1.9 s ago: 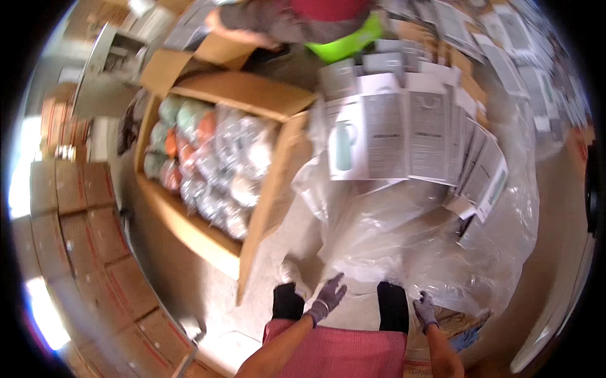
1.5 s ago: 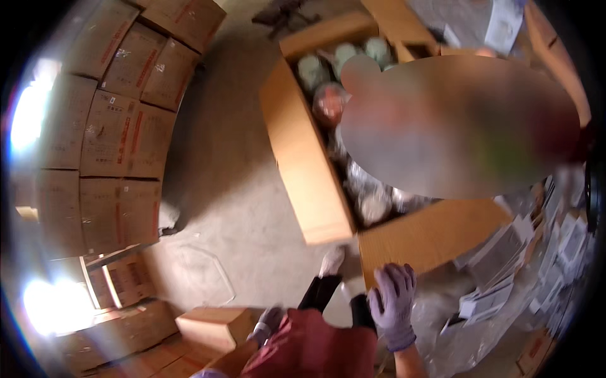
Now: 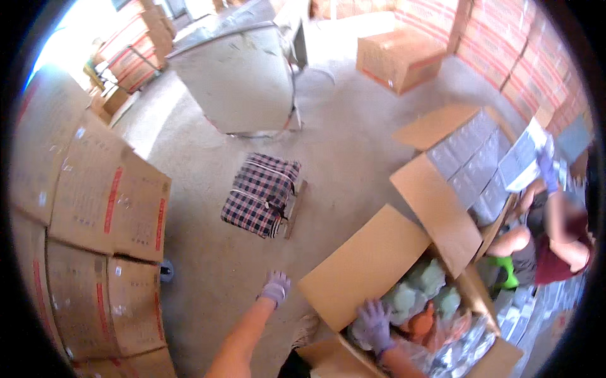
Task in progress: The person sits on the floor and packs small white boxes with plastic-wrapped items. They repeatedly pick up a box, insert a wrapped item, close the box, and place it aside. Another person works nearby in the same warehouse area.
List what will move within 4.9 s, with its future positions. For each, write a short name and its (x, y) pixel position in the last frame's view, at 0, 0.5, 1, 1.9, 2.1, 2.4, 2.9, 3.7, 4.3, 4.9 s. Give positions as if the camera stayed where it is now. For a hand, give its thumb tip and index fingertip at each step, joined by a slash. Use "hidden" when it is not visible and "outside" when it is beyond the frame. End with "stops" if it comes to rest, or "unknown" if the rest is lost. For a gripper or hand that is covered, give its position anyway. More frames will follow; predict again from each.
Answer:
plaid cushioned wooden stool: (262, 195) (251, 198) (250, 230) outside hidden hidden hidden hidden hidden hidden
large open cardboard carton of wrapped jugs: (421, 317) (421, 317) (421, 317) (421, 317) (421, 317) (426, 335) (427, 356) (425, 335) (433, 334) (427, 319)
left hand: (280, 290)/(279, 284) (268, 239)/(268, 233) (255, 276)/(256, 270) outside outside outside outside outside outside outside
right hand: (356, 324)/(359, 309) (362, 302)/(365, 295) (360, 300)/(364, 295) outside outside outside/(455, 376) outside outside/(446, 376) outside/(449, 377) (472, 345)/(473, 337)

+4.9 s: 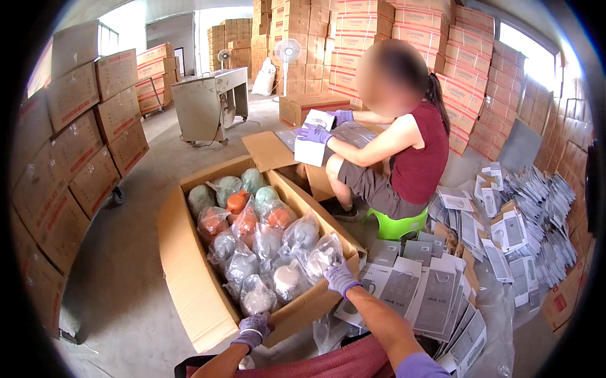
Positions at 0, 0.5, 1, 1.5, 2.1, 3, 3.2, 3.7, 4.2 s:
large open cardboard carton of wrapped jugs: (260, 241) (254, 246) (247, 248) (251, 252) (236, 262) stops
left hand: (271, 328)/(265, 319) (233, 335)/(228, 327) (197, 312)/(181, 297) (198, 313)/(192, 312) (174, 318)/(167, 316) (289, 348)/(285, 327) (304, 342)/(307, 322) (287, 336)/(285, 326) (261, 339)/(255, 332)
right hand: (329, 287)/(326, 273) (302, 313)/(304, 300) (306, 281)/(312, 266) (324, 279)/(325, 275) (302, 319)/(307, 310) (383, 343)/(388, 326) (386, 344)/(386, 340) (373, 294)/(374, 286) (283, 313)/(284, 308)

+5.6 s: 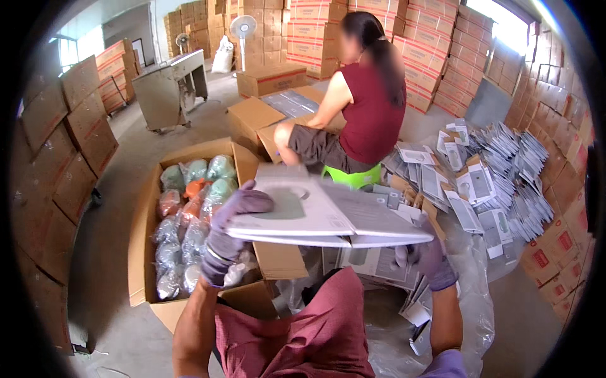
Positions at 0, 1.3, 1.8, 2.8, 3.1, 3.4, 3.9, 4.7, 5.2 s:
white and grey product box: (327, 213) (251, 308) (264, 315) (201, 221) (139, 288) (111, 363) (156, 375) (157, 363) (157, 363)
left hand: (262, 227)/(261, 205) (198, 239)/(225, 245) (200, 266)/(228, 257) (133, 278)/(138, 249) (143, 340)/(135, 315) outside outside outside (198, 350)/(185, 340)
right hand: (421, 225)/(399, 230) outside/(260, 355) (298, 363)/(313, 288) (242, 177)/(232, 183) (173, 239)/(164, 239) (146, 333)/(140, 341) outside (172, 343)/(170, 339) (249, 274)/(245, 265)

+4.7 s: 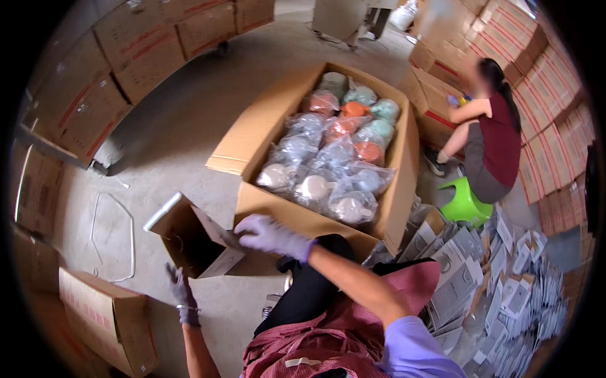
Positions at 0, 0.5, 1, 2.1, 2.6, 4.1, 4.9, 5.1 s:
white jug with handle: (349, 208) (345, 211) (424, 163) (361, 297) (361, 297) (364, 303) (365, 299) (386, 285)
clear plastic bag: (350, 204) (345, 206) (416, 164) (389, 194) (375, 179) (389, 239) (376, 277) (402, 272)
left hand: (181, 272)/(169, 264) (273, 264)/(269, 245) (336, 213)/(337, 195) (361, 213)/(376, 222) (366, 184)/(372, 183) (335, 291)/(338, 286) (305, 321)/(310, 312) (336, 329)/(331, 282)
right hand: (248, 239)/(244, 231) (357, 220)/(359, 210) (454, 162)/(451, 149) (432, 211)/(426, 199) (385, 192)/(387, 178) (397, 301)/(396, 299) (362, 346)/(368, 336) (369, 337)/(393, 322)

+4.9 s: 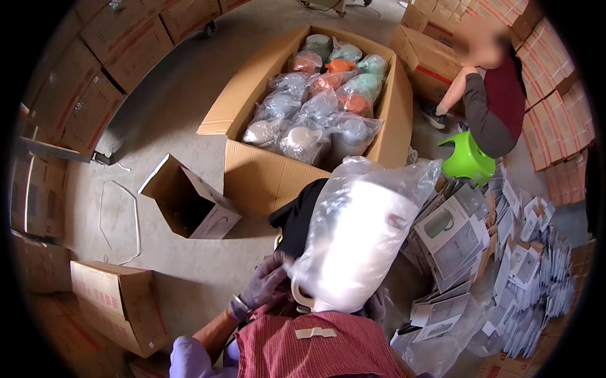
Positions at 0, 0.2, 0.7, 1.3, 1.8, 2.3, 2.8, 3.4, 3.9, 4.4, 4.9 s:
white and grey product box: (191, 201) (191, 201) (191, 201) (191, 201) (188, 205) (181, 208) (186, 217) (192, 217) (199, 216) (192, 222) (154, 296)
white jug with handle: (355, 248) (371, 226) (362, 222) (171, 215) (155, 213) (188, 213) hidden hidden hidden hidden hidden
clear plastic bag: (365, 222) (387, 211) (373, 208) (175, 212) (151, 215) (193, 218) hidden hidden hidden hidden hidden
left hand: (289, 268)/(296, 260) (314, 272)/(310, 222) (322, 254)/(310, 211) (146, 252)/(131, 226) (157, 211)/(165, 195) (157, 209)/(144, 199) (154, 224)/(154, 220) (197, 237)/(183, 222) (196, 238)/(177, 230) (190, 244)/(194, 242) (152, 313)/(156, 308)
right hand: (356, 303)/(362, 291) (360, 289)/(383, 271) (399, 182)/(395, 174) (244, 312)/(231, 302) (207, 192)/(212, 190) (203, 201)/(207, 198) (207, 241)/(194, 231) (209, 217)/(202, 209) (290, 142)/(292, 140) (205, 228)/(205, 210) (189, 252)/(184, 230)

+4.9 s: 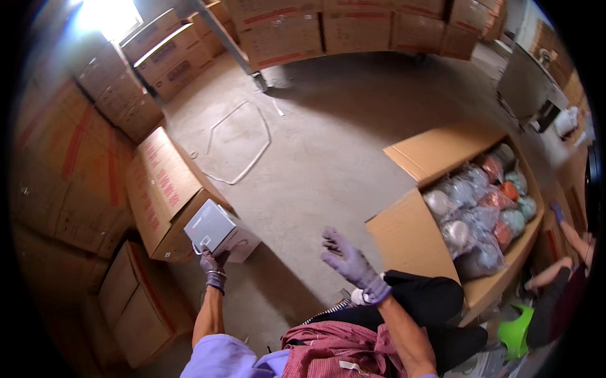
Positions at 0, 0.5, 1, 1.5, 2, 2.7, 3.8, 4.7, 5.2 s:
white and grey product box: (468, 375) (468, 375) (459, 374) (463, 363) (458, 348) (481, 371) hidden (534, 292) (482, 250)
left hand: (204, 244)/(210, 241) (295, 246)/(291, 227) (445, 275)/(450, 260) (486, 347)/(494, 337) (470, 332)/(477, 324) (480, 324)/(494, 303) unknown
right hand: (324, 255)/(330, 230) (463, 360)/(471, 354) outside outside (437, 366)/(436, 364) outside unknown

